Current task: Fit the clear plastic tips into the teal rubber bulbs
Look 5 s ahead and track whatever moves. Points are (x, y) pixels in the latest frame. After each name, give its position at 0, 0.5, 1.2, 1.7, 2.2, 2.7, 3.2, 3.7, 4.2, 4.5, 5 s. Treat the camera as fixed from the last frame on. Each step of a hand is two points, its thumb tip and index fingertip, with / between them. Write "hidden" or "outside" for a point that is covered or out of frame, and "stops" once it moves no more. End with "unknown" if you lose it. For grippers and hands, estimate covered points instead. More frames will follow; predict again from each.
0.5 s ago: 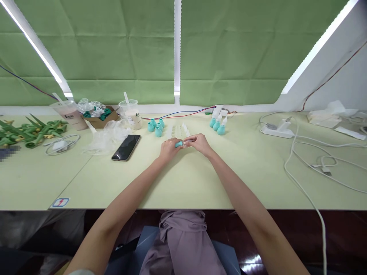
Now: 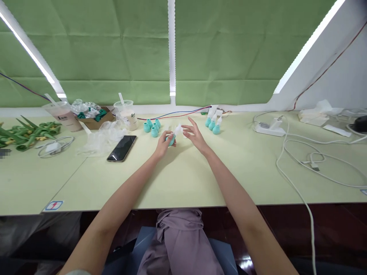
teal rubber bulb: (171, 141) (178, 137) (207, 133) (222, 132) (222, 133) (222, 133) (221, 134) stops
white nozzle tip with clear cap: (178, 131) (187, 132) (217, 124) (229, 127) (226, 125) (225, 126) stops
white plastic nozzle: hidden hidden (185, 136) (185, 136) (185, 136) (185, 136) (185, 136) (185, 136) (185, 136) (176, 137) (173, 141)
left hand: (173, 133)/(175, 134) (167, 129)/(169, 130) (145, 127)/(145, 128) (148, 128)/(148, 130) (150, 129)/(150, 131) (153, 130)/(152, 131) (153, 130)/(154, 131) (161, 135)/(160, 131) (165, 141)/(167, 138) (168, 141)/(167, 138) (169, 143)/(167, 139)
right hand: (181, 134)/(182, 122) (178, 137)/(176, 134) (204, 130)/(206, 130) (219, 131)/(223, 130) (220, 132)/(222, 128) (219, 135)/(223, 129) (218, 136)/(224, 129) (213, 128)/(220, 118) (187, 138)/(182, 134) (176, 138)/(174, 136) (171, 136)/(171, 138)

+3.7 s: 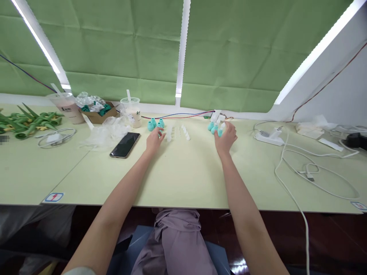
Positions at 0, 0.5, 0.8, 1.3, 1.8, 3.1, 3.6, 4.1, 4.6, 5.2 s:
white plastic nozzle: (188, 138) (188, 138) (179, 138) (176, 141) (180, 142) stops
clear plastic cap: (169, 139) (168, 139) (172, 139) (171, 140) (175, 143) (177, 143) (178, 141) stops
left hand: (165, 134)/(164, 130) (169, 141)/(170, 138) (173, 141)/(171, 138) (173, 143)/(171, 139) (176, 145)/(174, 141) (180, 144)/(180, 141) (181, 142)/(181, 137) (181, 142)/(182, 139) (183, 141)/(184, 138) (181, 138)/(181, 136)
right hand: (217, 132)/(224, 123) (191, 140)/(187, 136) (180, 138)/(177, 137) (175, 137)/(174, 138) (179, 140)/(180, 140) (180, 142)/(180, 140) (182, 142)/(178, 141) (182, 141)/(181, 141) (183, 141)/(182, 141) (183, 138)/(180, 139)

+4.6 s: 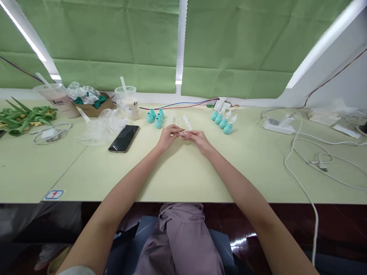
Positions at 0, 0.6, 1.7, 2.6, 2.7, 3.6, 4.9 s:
white plastic nozzle: (183, 134) (182, 132) (188, 129) (170, 122) (168, 121) (171, 126) (182, 137)
clear plastic cap: (180, 133) (179, 132) (168, 132) (168, 136) (168, 136) (168, 136) hidden
thin clear plastic tube: hidden hidden hidden hidden hidden (184, 121) (185, 136)
left hand: (184, 133)/(185, 130) (182, 130)/(182, 128) (169, 134)/(167, 130) (173, 124)/(173, 125) (172, 124)/(171, 124) (174, 129)/(172, 125) (182, 139)/(184, 137)
right hand: (185, 133)/(183, 133) (184, 129)/(182, 131) (189, 130)/(190, 130) (178, 127)/(178, 128) (182, 126)/(180, 127) (186, 122)/(184, 123) (185, 134)/(185, 136)

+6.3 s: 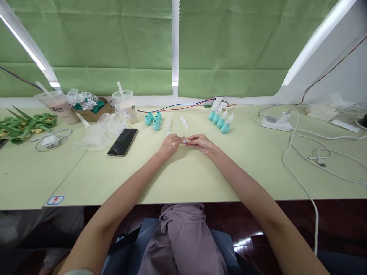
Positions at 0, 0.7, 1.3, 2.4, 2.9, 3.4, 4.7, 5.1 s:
white plastic nozzle: (185, 141) (183, 135) (183, 136) (184, 138) (183, 135) (184, 132) (193, 132) (187, 134)
left hand: (182, 140)/(184, 141) (179, 135)/(183, 133) (179, 136)/(183, 134) (180, 139)/(185, 134) (180, 136)/(183, 134) (183, 135)/(183, 130) (178, 137)/(178, 136) (183, 139)/(183, 140)
right hand: (185, 142)/(186, 139) (185, 135)/(184, 134) (185, 135)/(185, 134) (185, 136)/(184, 135) (186, 135)/(184, 132) (189, 130)/(182, 131) (192, 131)/(191, 129) (188, 134)/(188, 132)

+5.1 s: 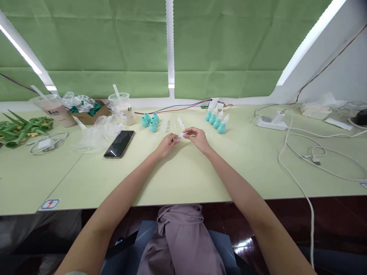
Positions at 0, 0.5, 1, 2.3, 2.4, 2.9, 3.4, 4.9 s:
teal rubber bulb: (153, 126) (153, 126) (153, 126) (152, 128) (152, 127) (153, 129) (175, 141) (178, 143)
clear plastic cap: (177, 139) (180, 139) (180, 141) (181, 138) (181, 138) (182, 137) (188, 135) (187, 139)
left hand: (179, 140)/(180, 141) (181, 139)/(182, 143) (181, 141)/(182, 144) (153, 132)/(153, 123) (154, 131)/(153, 124) (157, 129)/(157, 126) (182, 142)/(181, 139) (184, 145)/(183, 142)

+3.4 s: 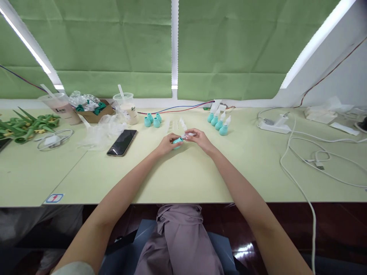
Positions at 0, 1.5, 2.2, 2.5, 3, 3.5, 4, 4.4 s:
teal rubber bulb: (177, 141) (179, 143) (177, 138) (186, 132) (201, 130) (198, 118) stops
white plastic nozzle: (186, 137) (185, 141) (179, 130) (191, 126) (207, 123) (202, 113) stops
clear plastic cap: (189, 135) (189, 139) (181, 125) (194, 122) (209, 118) (206, 111) (203, 106) (203, 108)
left hand: (184, 142)/(183, 139) (185, 145)/(184, 142) (173, 129)/(174, 127) (166, 127)/(164, 123) (149, 123)/(150, 123) (153, 124)/(154, 124) (155, 125)/(158, 127) (155, 125)/(158, 128)
right hand: (186, 136)/(186, 133) (184, 142)/(182, 139) (174, 142)/(174, 131) (183, 135)/(186, 128) (198, 129)/(202, 128) (196, 120)/(198, 117) (198, 118)/(203, 113) (205, 114)/(207, 105)

